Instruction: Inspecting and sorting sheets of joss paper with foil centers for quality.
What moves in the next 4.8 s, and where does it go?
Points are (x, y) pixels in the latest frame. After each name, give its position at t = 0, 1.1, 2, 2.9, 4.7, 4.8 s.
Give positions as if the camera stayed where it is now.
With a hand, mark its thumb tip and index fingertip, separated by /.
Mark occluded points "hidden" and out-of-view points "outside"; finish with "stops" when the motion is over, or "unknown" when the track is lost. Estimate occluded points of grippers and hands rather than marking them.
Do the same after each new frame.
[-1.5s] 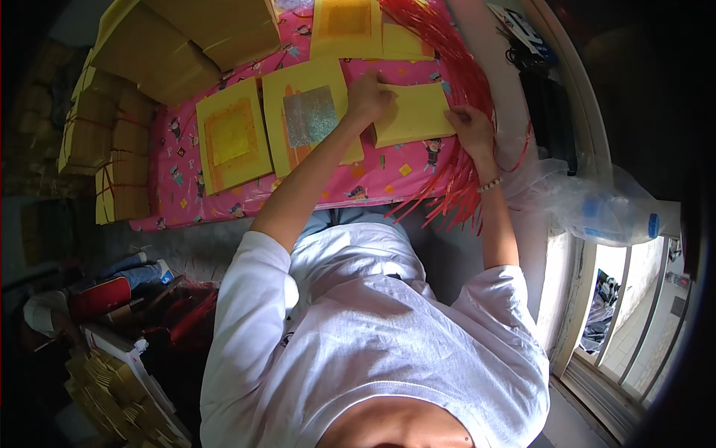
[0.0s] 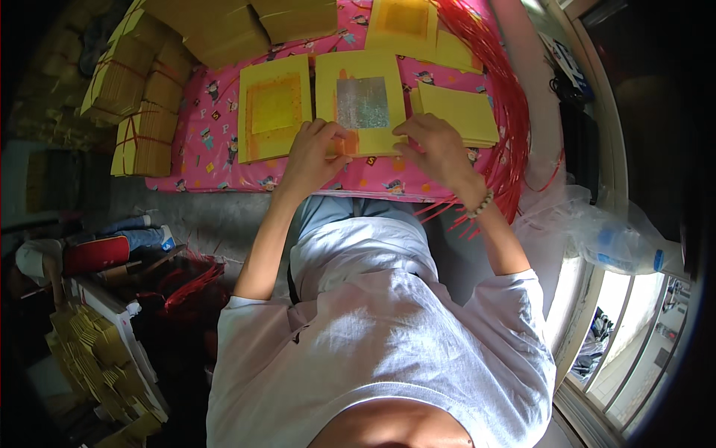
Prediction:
yellow joss paper sheets with silver foil: (361, 103) (360, 102) (361, 101) (370, 99) (386, 110) (390, 109)
left hand: (345, 157)/(343, 138) (343, 148)/(340, 144) (343, 151)/(337, 147) (348, 124)/(356, 112) (371, 96)/(371, 84) (372, 98)/(367, 79)
right hand: (402, 147)/(403, 133) (386, 143)/(388, 140) (384, 140)/(388, 137) (372, 127)/(394, 75) (394, 101)/(396, 83) (390, 105)/(401, 81)

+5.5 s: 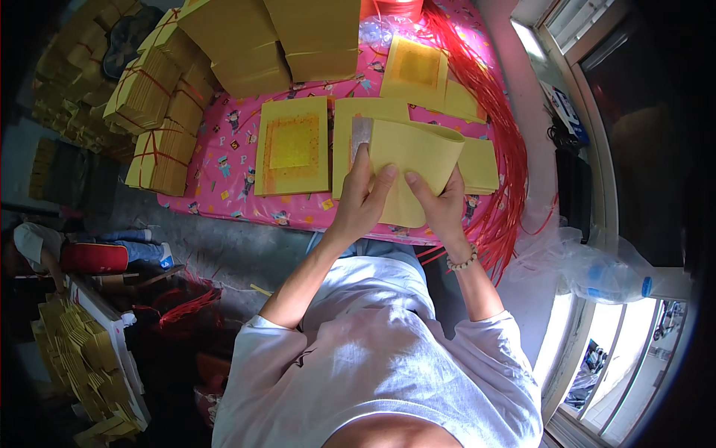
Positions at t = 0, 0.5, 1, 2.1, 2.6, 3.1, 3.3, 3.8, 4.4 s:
yellow joss paper sheets with silver foil: (412, 166) (403, 165) (397, 160) (399, 183) (396, 185) (395, 185) (396, 185) (394, 180) (388, 167)
left hand: (393, 165)/(389, 147) (389, 155)/(387, 140) (385, 144)/(389, 132) (384, 171)/(381, 147) (381, 167)/(385, 152) (383, 171)/(385, 151) (382, 169)/(384, 147) (381, 165)/(382, 142) (373, 153)/(373, 141)
right hand: (410, 175)/(424, 146) (408, 161)/(417, 137) (404, 143)/(400, 135) (435, 148)/(425, 152) (421, 181)/(413, 176) (415, 196)/(405, 192) (415, 196)/(406, 193) (414, 209)/(404, 206) (415, 212)/(406, 206)

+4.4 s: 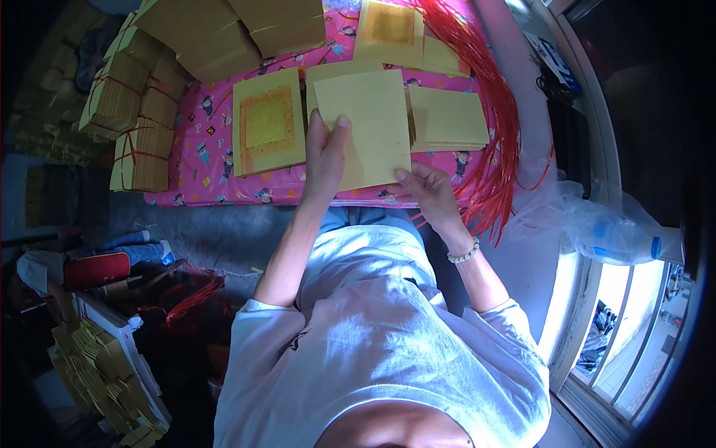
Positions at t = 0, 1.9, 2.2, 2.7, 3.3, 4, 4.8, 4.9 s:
yellow joss paper sheets with silver foil: (364, 129) (451, 120) (452, 121) (451, 123) (445, 112) stops
yellow joss paper sheets with silver foil: (330, 72) (330, 72) (330, 72) (330, 72) (330, 72) (330, 72) (345, 111) (345, 111)
left hand: (346, 117)/(345, 104) (420, 108)/(410, 85) (417, 112)/(413, 87) (416, 116)/(412, 90) (391, 112)/(397, 95) (331, 169)/(330, 155) (331, 157)/(327, 155) (331, 156)/(327, 155)
right hand: (399, 174)/(390, 169) (472, 132)/(472, 132) (470, 133)/(473, 130) (470, 134)/(479, 129) (484, 118)/(498, 111) (376, 160)/(375, 146) (376, 150)/(380, 147) (377, 150)/(380, 147)

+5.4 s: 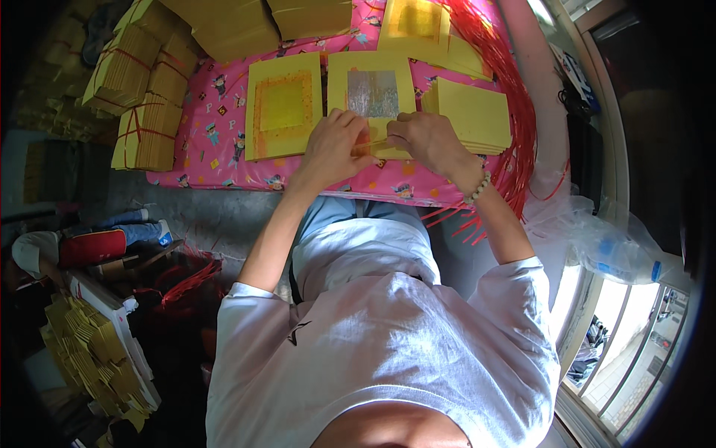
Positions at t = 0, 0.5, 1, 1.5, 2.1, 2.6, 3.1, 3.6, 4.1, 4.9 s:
yellow joss paper sheets with silver foil: (371, 97) (371, 94) (383, 104) (401, 101) (403, 111) (409, 115) (418, 124) (403, 116) (402, 116) (410, 122)
left hand: (367, 148)/(364, 135) (339, 115)/(342, 96) (364, 128)/(362, 106) (380, 117)/(372, 81) (384, 95)/(390, 83) (390, 109)/(392, 88) (399, 119)/(393, 95) (389, 98)/(394, 89) (388, 98)/(389, 89) (395, 109)/(394, 90)
right hand: (394, 142)/(399, 136) (393, 119)/(423, 82) (382, 145)/(396, 98) (399, 119)/(407, 92) (417, 107)/(409, 97) (417, 122)/(418, 98) (432, 124)/(425, 110) (420, 98)/(408, 99) (419, 96)/(407, 99) (424, 113)/(416, 103)

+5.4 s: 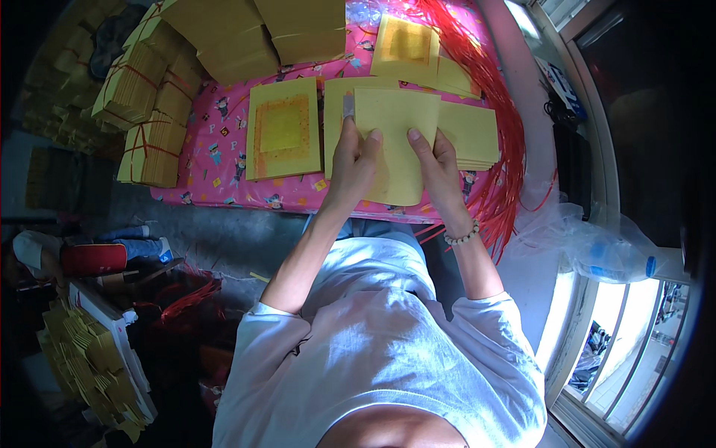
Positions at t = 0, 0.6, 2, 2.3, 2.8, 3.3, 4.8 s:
yellow joss paper sheets with silver foil: (394, 144) (392, 148) (392, 157) (393, 153) (391, 140) (387, 131) (442, 162)
left hand: (379, 133)/(374, 109) (372, 137)/(367, 124) (375, 143)/(373, 124) (377, 135)/(376, 122) (377, 123)/(379, 114) (369, 116)/(368, 107) (420, 151)/(416, 133)
right hand: (412, 131)/(404, 123) (418, 125)/(411, 121) (412, 156)/(405, 150) (408, 159)/(403, 154) (407, 159)/(404, 163) (410, 170)/(408, 174) (483, 165)/(477, 163)

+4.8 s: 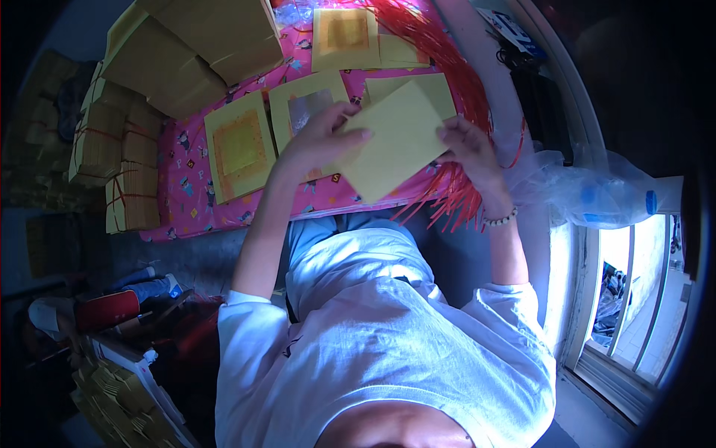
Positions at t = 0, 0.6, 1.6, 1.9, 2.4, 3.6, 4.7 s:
yellow joss paper sheets with silver foil: (392, 141) (412, 108) (412, 114) (410, 106) stops
yellow joss paper sheets with silver foil: (307, 112) (307, 112) (307, 112) (307, 112) (307, 112) (308, 126) (303, 115)
left hand: (369, 136)/(364, 119) (387, 92)/(376, 80) (381, 103)/(375, 85) (361, 97)/(356, 80) (315, 179)/(309, 159) (308, 173)/(305, 171) (293, 146)/(295, 128)
right hand: (440, 133)/(435, 132) (452, 110)/(450, 116) (449, 118)/(455, 116) (457, 106)/(463, 105) (357, 163)/(354, 148) (342, 160)/(345, 156) (334, 142)/(340, 120)

